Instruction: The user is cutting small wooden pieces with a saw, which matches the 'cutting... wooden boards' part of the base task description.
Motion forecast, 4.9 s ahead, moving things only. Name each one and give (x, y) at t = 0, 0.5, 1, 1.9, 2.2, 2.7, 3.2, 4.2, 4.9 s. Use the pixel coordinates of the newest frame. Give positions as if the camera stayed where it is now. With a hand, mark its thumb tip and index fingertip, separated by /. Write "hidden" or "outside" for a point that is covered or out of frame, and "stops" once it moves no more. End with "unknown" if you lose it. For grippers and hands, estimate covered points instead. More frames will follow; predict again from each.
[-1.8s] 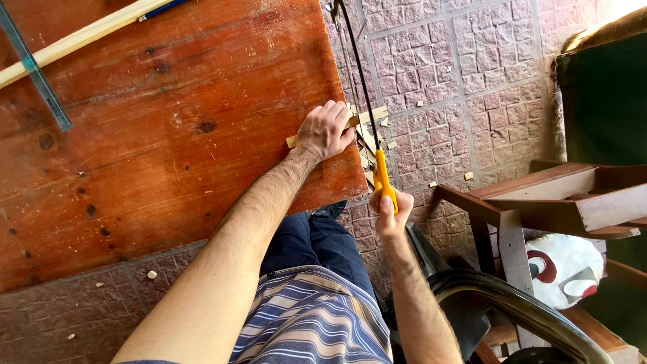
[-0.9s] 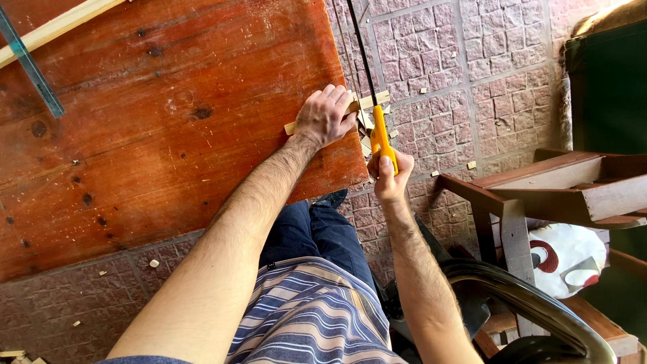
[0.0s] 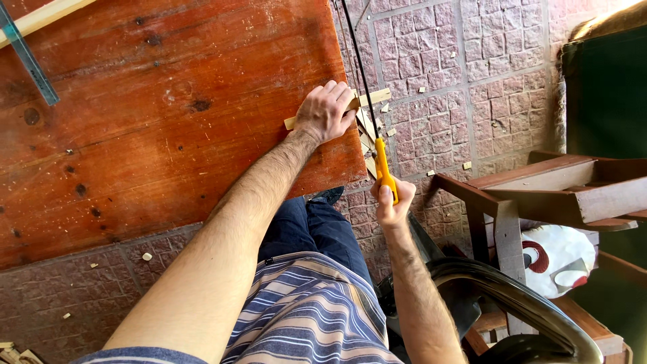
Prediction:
hacksaw with yellow handle: (378, 138) (383, 136) (373, 98) (379, 111) (380, 151) (384, 160) (381, 137) (378, 97) (377, 118)
right hand: (382, 184)/(374, 199) (388, 183)/(382, 199) (378, 147)/(369, 167) (382, 162)/(371, 180) (381, 197)/(372, 213) (384, 206)/(373, 222) (382, 187)/(369, 204) (380, 146)/(367, 169) (378, 169)/(369, 189)

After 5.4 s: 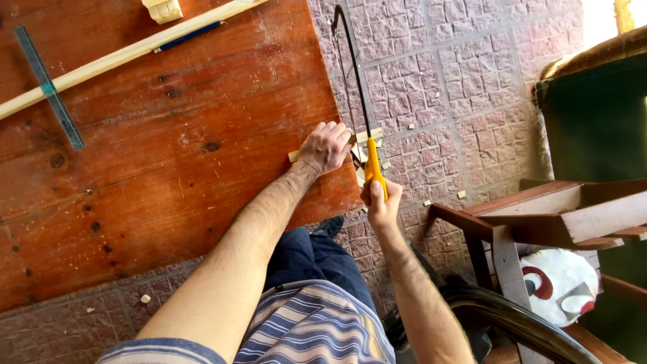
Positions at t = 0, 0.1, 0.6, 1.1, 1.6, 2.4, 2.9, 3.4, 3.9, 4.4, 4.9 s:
hacksaw with yellow handle: (370, 138) (375, 163) (370, 142) (368, 138) (370, 144) (375, 174) (367, 146) (367, 122) (370, 137) (379, 179) (376, 141)
right hand: (374, 179)/(366, 201) (380, 207)/(372, 228) (374, 184)/(366, 203) (373, 178)/(365, 200) (375, 185)/(366, 207) (382, 215)/(372, 237) (376, 186)/(369, 210) (374, 163)/(366, 190) (373, 178)/(365, 202) (386, 223)/(378, 234) (390, 197)/(397, 183)

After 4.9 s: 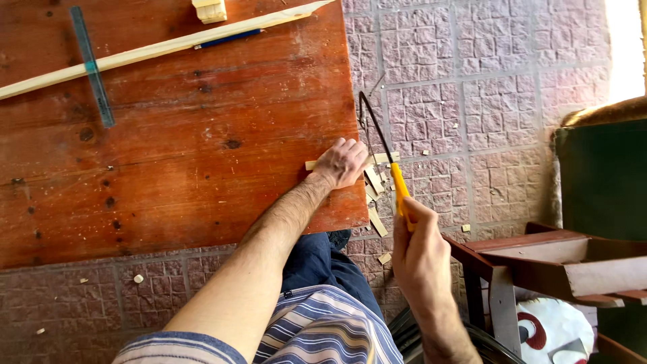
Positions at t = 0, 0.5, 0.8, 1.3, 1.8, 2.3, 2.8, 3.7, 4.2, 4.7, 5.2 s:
hacksaw with yellow handle: (393, 164) (387, 131) (374, 118) (384, 130) (368, 132) (365, 121) (385, 154) (390, 192) (387, 164) (388, 157) (391, 153)
right hand: (399, 220)/(408, 208) (397, 170)/(398, 163) (378, 153)/(379, 149) (391, 167)/(394, 161) (369, 171)/(376, 161) (368, 157)/(376, 148) (388, 210)/(405, 187) (396, 235)/(381, 250) (393, 207)/(377, 226) (393, 201)/(376, 222) (396, 193)/(376, 214)

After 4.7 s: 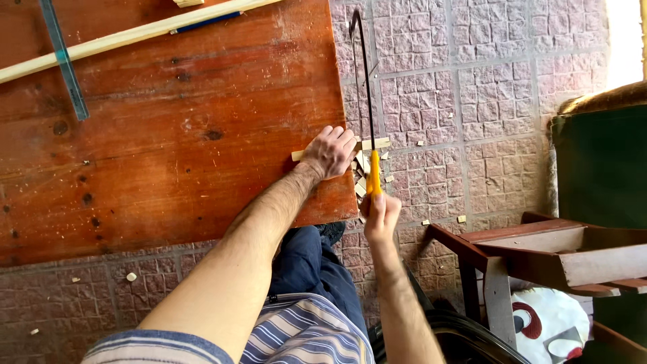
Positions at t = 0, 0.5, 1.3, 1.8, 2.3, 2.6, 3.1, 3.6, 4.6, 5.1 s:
hacksaw with yellow handle: (374, 150) (377, 145) (378, 197) (379, 169) (385, 194) (383, 168) (389, 161) (388, 165) (376, 153) (366, 132)
left hand: (356, 154)/(349, 147) (354, 152)/(348, 147) (357, 154)/(352, 145) (355, 153)/(348, 150) (360, 157)/(356, 148) (362, 155)/(353, 151) (363, 153)/(352, 153) (363, 164)/(353, 155) (362, 168)/(353, 160) (361, 170)/(355, 158)
right hand: (380, 195)/(364, 217) (383, 187)/(364, 208) (380, 239)/(365, 259) (387, 212)/(368, 231) (391, 237)/(376, 261) (381, 236)/(396, 223) (400, 226)/(407, 210) (400, 231)/(408, 208) (379, 206)/(388, 193) (367, 177)/(371, 167)

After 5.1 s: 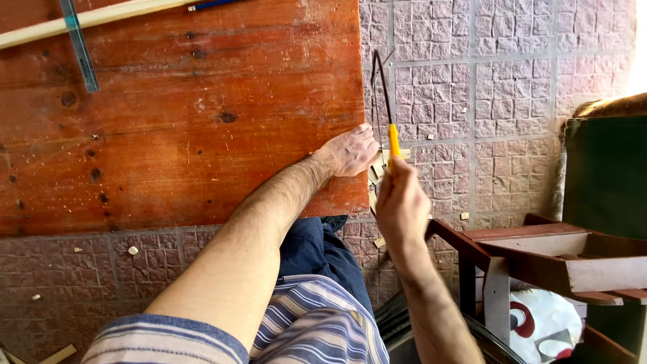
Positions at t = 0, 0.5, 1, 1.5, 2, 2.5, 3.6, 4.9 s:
hacksaw with yellow handle: (392, 124) (408, 162) (387, 122) (411, 162) (391, 116) (408, 148) (408, 145) (415, 158)
right hand: (389, 171)/(394, 161) (418, 218)/(423, 214) (382, 169)/(388, 164) (414, 221)/(425, 209) (396, 155)/(402, 156) (423, 198)/(432, 191) (410, 188)/(417, 183) (430, 210)/(438, 201)

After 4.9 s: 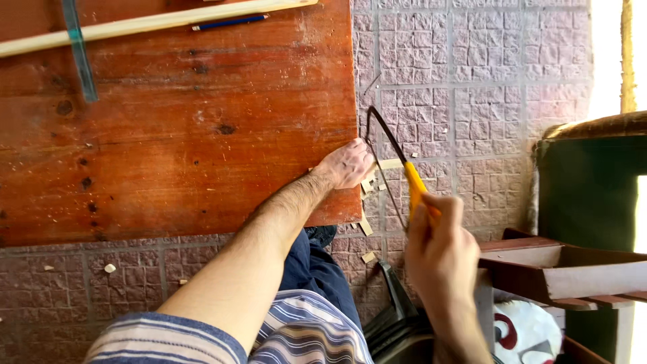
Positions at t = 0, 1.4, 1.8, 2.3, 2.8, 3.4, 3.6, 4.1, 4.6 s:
hacksaw with yellow handle: (406, 163) (396, 142) (388, 131) (400, 151) (388, 140) (408, 170) (393, 135) (408, 163) (388, 142)
right hand: (420, 210)/(427, 202) (394, 181)/(404, 178) (390, 169)/(395, 166) (402, 193)/(409, 186) (387, 180)/(392, 175) (417, 219)/(424, 212) (391, 173)/(396, 172) (421, 208)/(425, 203) (385, 184)/(391, 181)

